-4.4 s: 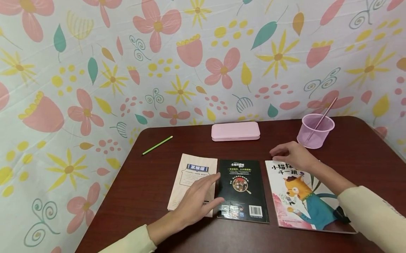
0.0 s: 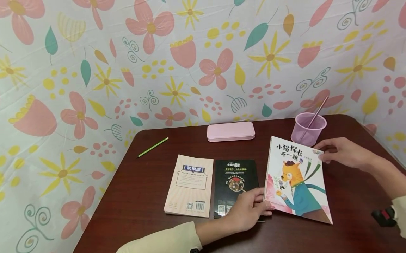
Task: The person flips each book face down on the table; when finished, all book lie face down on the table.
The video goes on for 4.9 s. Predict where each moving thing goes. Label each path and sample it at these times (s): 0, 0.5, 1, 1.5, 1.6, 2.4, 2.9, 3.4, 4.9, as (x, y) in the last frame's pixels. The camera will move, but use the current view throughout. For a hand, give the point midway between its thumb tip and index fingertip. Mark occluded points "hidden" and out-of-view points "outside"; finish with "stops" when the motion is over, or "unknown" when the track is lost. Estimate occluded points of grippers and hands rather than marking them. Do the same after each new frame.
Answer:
white picture book with orange cat cover: (297, 177) (294, 159) (292, 153) (298, 160) (298, 161) (293, 173) (291, 176) (292, 180) (294, 183)
left hand: (279, 196) (270, 180) (264, 172) (265, 183) (265, 185) (266, 195) (268, 196) (269, 198) (260, 166)
right hand: (322, 154) (329, 138) (339, 131) (330, 138) (328, 139) (316, 146) (312, 148) (311, 151) (329, 177)

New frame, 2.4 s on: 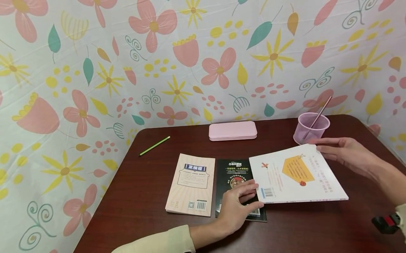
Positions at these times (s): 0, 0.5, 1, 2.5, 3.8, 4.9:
white picture book with orange cat cover: (295, 174) (293, 176) (294, 180) (296, 183) (293, 183) (290, 186)
left hand: (268, 195) (270, 197) (271, 199) (262, 166) (264, 177) (269, 192)
right hand: (319, 146) (315, 148) (313, 151) (331, 178) (337, 182) (323, 165)

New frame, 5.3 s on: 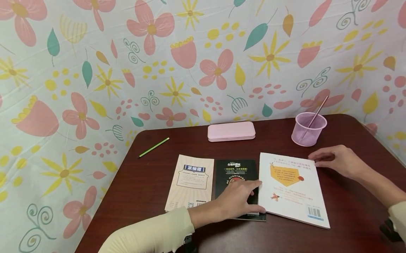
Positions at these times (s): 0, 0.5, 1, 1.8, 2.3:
left hand: (271, 197) (275, 202) (279, 205) (279, 206) (278, 201)

